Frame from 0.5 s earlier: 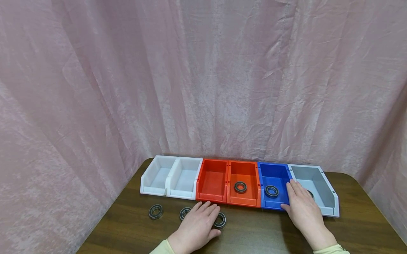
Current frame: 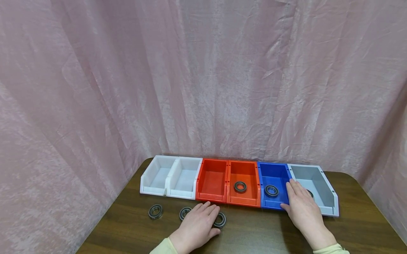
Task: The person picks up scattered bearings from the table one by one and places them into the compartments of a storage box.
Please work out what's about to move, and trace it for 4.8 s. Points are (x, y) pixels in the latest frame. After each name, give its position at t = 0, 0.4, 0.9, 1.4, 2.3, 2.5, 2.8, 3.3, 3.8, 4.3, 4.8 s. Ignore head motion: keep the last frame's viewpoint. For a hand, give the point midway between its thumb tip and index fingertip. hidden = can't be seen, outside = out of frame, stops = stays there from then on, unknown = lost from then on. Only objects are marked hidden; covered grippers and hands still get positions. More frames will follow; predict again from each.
metal ball bearing: (219, 219) (219, 219) (219, 219) (219, 219) (219, 219) (219, 220) (219, 220) (220, 219) (220, 215) (218, 208) (217, 201)
left hand: (218, 220) (217, 221) (218, 221) (219, 221) (219, 221) (219, 221) (219, 222) (220, 221) (220, 217) (217, 208) (216, 200)

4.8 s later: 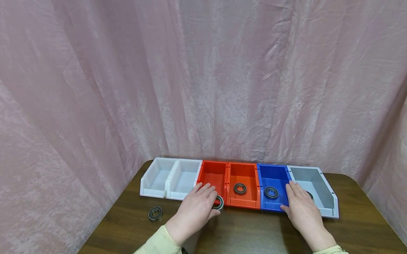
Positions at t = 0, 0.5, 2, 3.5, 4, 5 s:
metal ball bearing: (216, 202) (214, 196) (211, 183) (213, 179) (215, 179) (215, 183)
left hand: (216, 201) (214, 195) (211, 183) (213, 179) (214, 180) (215, 184)

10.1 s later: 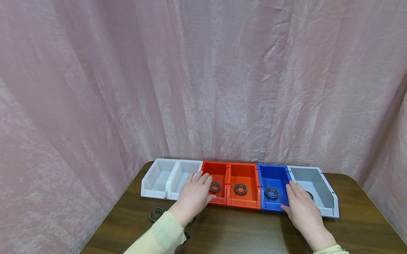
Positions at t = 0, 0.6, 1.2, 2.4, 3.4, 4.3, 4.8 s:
left hand: (211, 187) (209, 190) (206, 192) (200, 201) (195, 209) (191, 212) (189, 214)

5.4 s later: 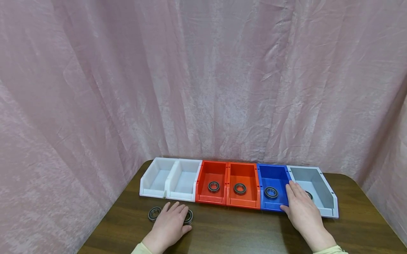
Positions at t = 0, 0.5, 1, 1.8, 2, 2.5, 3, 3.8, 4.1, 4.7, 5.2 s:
left hand: (188, 217) (186, 217) (186, 216) (186, 216) (186, 217) (186, 218) (187, 219) (188, 217) (188, 216) (187, 213) (186, 208)

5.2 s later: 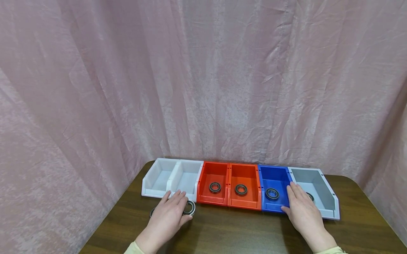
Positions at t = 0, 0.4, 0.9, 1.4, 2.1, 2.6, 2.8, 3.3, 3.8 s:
metal ball bearing: (188, 207) (187, 203) (186, 198) (185, 193) (186, 186) (184, 183) (184, 183) stops
left hand: (187, 208) (186, 203) (185, 199) (184, 193) (185, 186) (183, 184) (183, 183) (184, 181) (185, 180)

